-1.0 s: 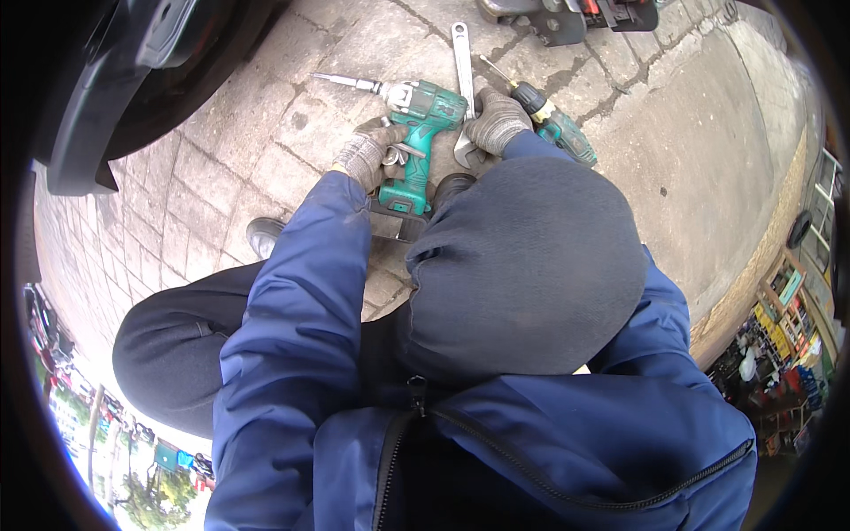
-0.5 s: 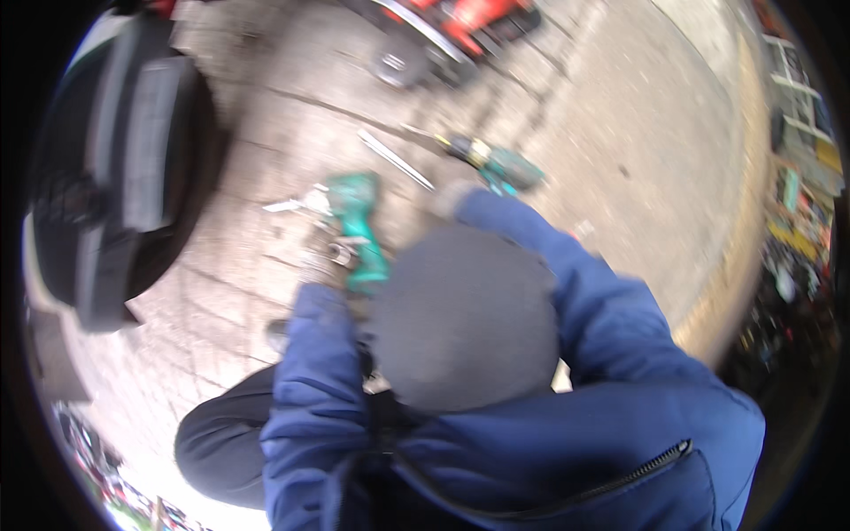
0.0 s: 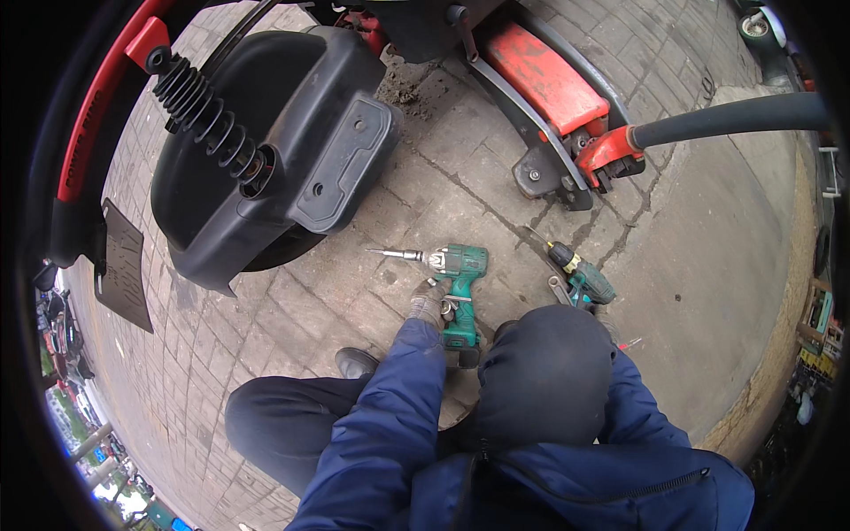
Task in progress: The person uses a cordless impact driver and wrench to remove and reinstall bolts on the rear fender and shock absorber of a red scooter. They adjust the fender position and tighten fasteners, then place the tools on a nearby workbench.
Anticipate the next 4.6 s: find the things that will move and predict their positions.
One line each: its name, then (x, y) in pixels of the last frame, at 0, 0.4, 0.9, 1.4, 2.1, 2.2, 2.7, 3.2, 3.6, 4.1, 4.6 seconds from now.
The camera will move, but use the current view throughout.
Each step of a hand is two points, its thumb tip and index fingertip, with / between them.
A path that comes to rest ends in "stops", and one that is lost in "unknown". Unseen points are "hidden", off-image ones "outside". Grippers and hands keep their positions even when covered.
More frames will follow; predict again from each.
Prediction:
large teal cordless impact driver: (460, 285) (460, 299) (456, 391) outside hidden hidden hidden hidden hidden hidden hidden
small teal and black cordless drill: (586, 277) (585, 282) (589, 355) outside outside outside hidden hidden hidden hidden hidden
silver adjustable wrench: (562, 293) (576, 297) (600, 348) outside outside outside hidden hidden hidden hidden hidden
bunch of small metal sockets and bits: (448, 305) (446, 316) (430, 408) outside hidden hidden hidden hidden hidden hidden hidden
left hand: (448, 279)/(446, 281) (445, 290)/(445, 289) (437, 380)/(434, 369) outside/(338, 515) unknown
right hand: (567, 322)/(586, 314) (564, 315)/(590, 310) (586, 392)/(588, 366) outside outside outside unknown

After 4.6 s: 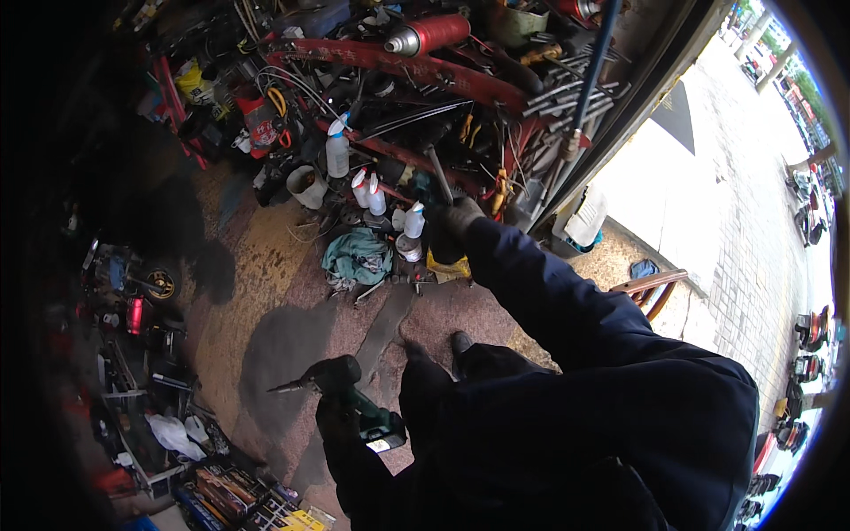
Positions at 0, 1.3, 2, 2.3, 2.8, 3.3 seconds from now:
large teal cordless impact driver: (349, 396) (380, 200) (425, 181) (428, 186) (425, 183) (426, 177)
small teal and black cordless drill: (436, 206) (434, 121) stops
bunch of small metal sockets and bits: hidden (363, 218) (358, 152) (377, 149) hidden hidden
left hand: (344, 401)/(341, 397) (373, 191)/(374, 197) (367, 130)/(373, 130) (380, 126)/(383, 126) (394, 125)/(388, 128) (387, 115)/(383, 116)
right hand: (430, 211)/(432, 215) (395, 190)/(394, 180) (435, 168)/(416, 175) (444, 175)/(423, 181) stops

